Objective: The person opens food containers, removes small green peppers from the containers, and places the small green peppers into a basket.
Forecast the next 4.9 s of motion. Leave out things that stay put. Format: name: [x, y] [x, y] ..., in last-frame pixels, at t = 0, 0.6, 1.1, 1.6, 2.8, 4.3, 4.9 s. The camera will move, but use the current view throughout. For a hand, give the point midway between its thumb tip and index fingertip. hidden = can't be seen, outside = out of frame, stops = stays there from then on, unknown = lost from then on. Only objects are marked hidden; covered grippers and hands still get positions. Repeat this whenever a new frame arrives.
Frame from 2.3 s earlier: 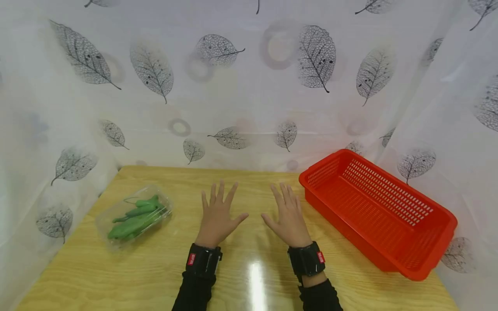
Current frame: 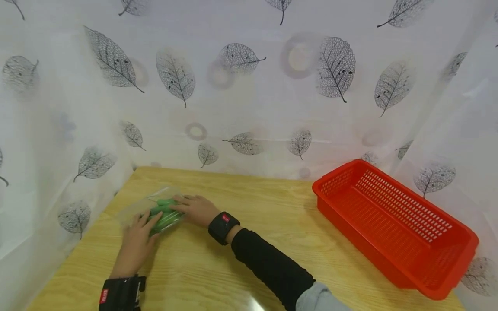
clear plastic clamshell container: [153, 213] [213, 202] [253, 202] [274, 209] [280, 214] stops
short curved green pepper: [165, 202] [224, 195] [263, 196] [284, 203] [291, 207] stops
slender green pepper: [161, 209] [220, 200] [259, 200] [281, 208] [286, 212] stops
left hand: [159, 225] [215, 215] [252, 214] [271, 222] [253, 221] [253, 229] [253, 230]
right hand: [175, 214] [231, 209] [267, 212] [289, 221] [255, 233] [253, 231] [252, 229]

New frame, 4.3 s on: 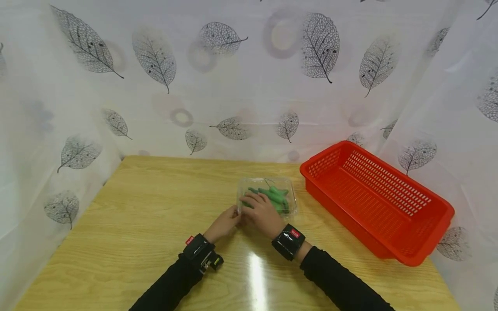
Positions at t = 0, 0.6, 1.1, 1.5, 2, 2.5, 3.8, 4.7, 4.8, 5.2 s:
right hand: [242, 216] [241, 213] [240, 214] [249, 215] [249, 211] [242, 207] [239, 206] [240, 204] [240, 203] [239, 207]

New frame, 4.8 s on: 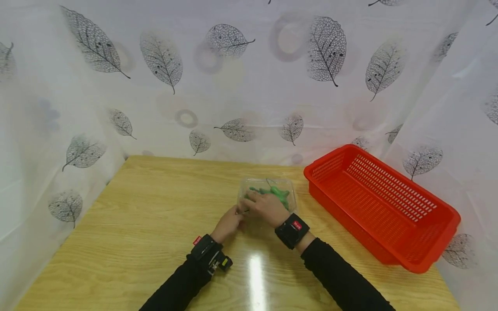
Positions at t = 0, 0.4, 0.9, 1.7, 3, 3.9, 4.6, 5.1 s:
right hand: [244, 205] [243, 209] [244, 210] [259, 205] [274, 206] [277, 190] [282, 175] [274, 214]

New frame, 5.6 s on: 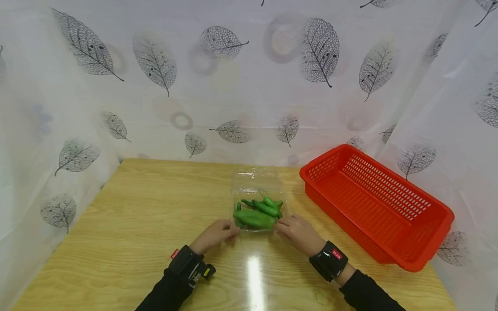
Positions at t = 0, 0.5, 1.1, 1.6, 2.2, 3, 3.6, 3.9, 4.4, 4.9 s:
short curved green pepper: [271, 203] [270, 204] [269, 203] [268, 201] [271, 198] [369, 186] [351, 195] [345, 196] stops
left hand: [237, 234] [241, 207] [253, 217] stops
right hand: [274, 232] [273, 200] [269, 205] [267, 204] [270, 201] [367, 193] [350, 197] [342, 196] [338, 199] [339, 200]

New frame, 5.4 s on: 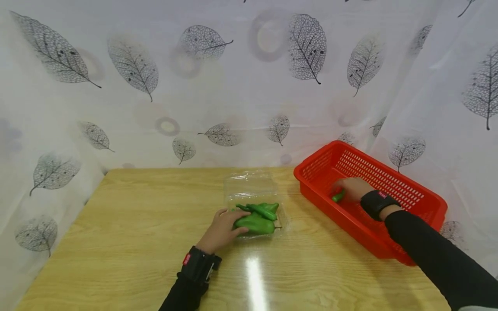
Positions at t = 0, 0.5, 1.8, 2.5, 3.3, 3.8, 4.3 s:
slender green pepper: [263, 212] [263, 212] [257, 208] [256, 201] [352, 165] [367, 165] [360, 181]
right hand: [336, 194] [302, 164] [259, 213] [256, 205] [353, 172] [368, 168] [362, 184]

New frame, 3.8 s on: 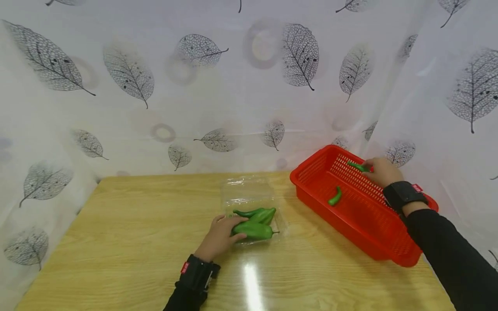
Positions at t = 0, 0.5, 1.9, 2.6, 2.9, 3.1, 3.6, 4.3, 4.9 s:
slender green pepper: [361, 168] [354, 184] [353, 189] [359, 195] stops
right hand: [362, 171] [356, 187] [357, 193] [358, 175] [327, 160] [296, 167] [248, 213] [247, 219] [247, 222]

